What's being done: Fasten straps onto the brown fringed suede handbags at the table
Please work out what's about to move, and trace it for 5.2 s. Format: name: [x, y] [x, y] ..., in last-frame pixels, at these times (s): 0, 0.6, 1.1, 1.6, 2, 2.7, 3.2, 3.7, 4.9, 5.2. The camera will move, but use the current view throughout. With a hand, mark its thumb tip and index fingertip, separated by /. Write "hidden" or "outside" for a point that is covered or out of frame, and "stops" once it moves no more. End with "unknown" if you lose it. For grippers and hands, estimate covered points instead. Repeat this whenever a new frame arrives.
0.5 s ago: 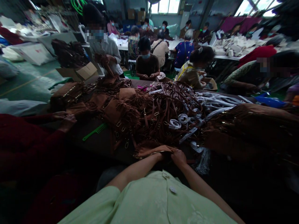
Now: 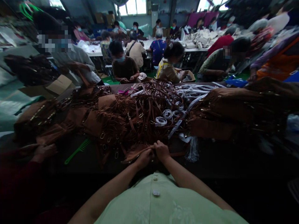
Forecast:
brown fringed suede handbag: [141, 154] [145, 155] [147, 155] [147, 155] [147, 155] [147, 157] [146, 158] [145, 156] stops
left hand: [154, 156]/[154, 156] [153, 152]/[153, 153] [157, 157]/[155, 157] [158, 156]/[155, 157] [158, 156]/[156, 158] [154, 156]/[155, 156] [154, 156]/[155, 157] [154, 157]/[154, 156] [157, 128]/[160, 124] [158, 123]/[159, 122]
right hand: [157, 148]/[156, 148] [185, 146]/[184, 147] unknown

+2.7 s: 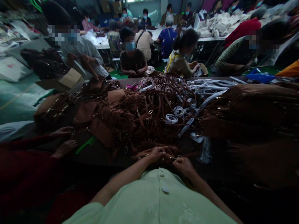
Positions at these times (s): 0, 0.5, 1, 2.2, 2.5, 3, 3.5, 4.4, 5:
coiled strap in white wrapping: [171, 119] [171, 119] [171, 119] [171, 118] [172, 118] [155, 143] [154, 147] [159, 151] [160, 152]
left hand: [165, 154]/[166, 154] [165, 154]/[165, 155] [165, 155]/[165, 154] [168, 125]/[172, 122] [169, 120]/[171, 120] [159, 137]/[156, 141] [157, 147]/[165, 145] [164, 148]/[166, 146] [165, 149]/[166, 148]
right hand: [174, 163]/[174, 166] [174, 166]/[174, 169] [170, 166]/[169, 167] [166, 151]/[164, 154] [167, 152]/[166, 156] [167, 152]/[165, 155] [167, 153]/[165, 156] [165, 151]/[163, 153] [166, 150]/[164, 152]

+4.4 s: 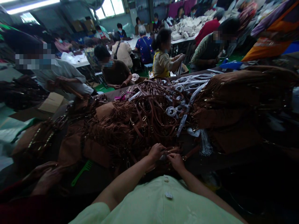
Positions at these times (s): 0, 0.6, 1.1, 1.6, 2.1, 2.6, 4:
brown fringed suede handbag: [162, 161] [162, 162] [162, 161] [165, 161] [166, 160] [164, 161] [156, 169]
coiled strap in white wrapping: [162, 156] [162, 157] [157, 154] [153, 152] [153, 151] [152, 153] [159, 155]
left hand: [166, 152]/[167, 150] [166, 153]/[167, 151] [168, 154]/[167, 152] [166, 151]/[166, 150] [167, 151]/[168, 150] [167, 154]/[167, 149] [158, 155]/[157, 147]
right hand: [167, 155]/[166, 157] [168, 154]/[166, 156] [167, 156]/[166, 156] [170, 149]/[170, 149] [174, 146]/[174, 145] [168, 153]/[167, 153] [164, 152]/[165, 152]

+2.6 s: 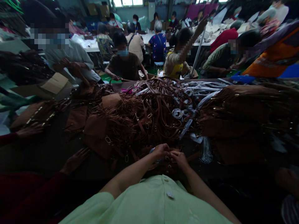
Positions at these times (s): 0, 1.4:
brown fringed suede handbag: [164, 161] [156, 168]
coiled strap in white wrapping: [155, 151] [163, 154]
left hand: [169, 155]/[169, 150] [161, 154]/[160, 146]

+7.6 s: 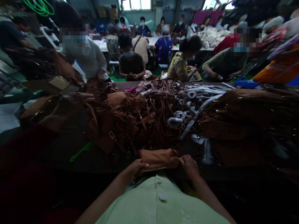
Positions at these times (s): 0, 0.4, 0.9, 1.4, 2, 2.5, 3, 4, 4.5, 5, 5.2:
brown fringed suede handbag: [159, 159] [178, 141] [269, 87] outside [263, 94] [259, 94] [253, 94] hidden hidden hidden hidden
brown fringed suede handbag: hidden hidden [114, 117] [114, 117] [114, 117] [114, 117] [114, 117] [113, 117] [141, 127] [150, 132] [153, 132]
right hand: [180, 159]/[180, 158] [184, 152]/[182, 138] outside outside [277, 94]/[269, 88] unknown

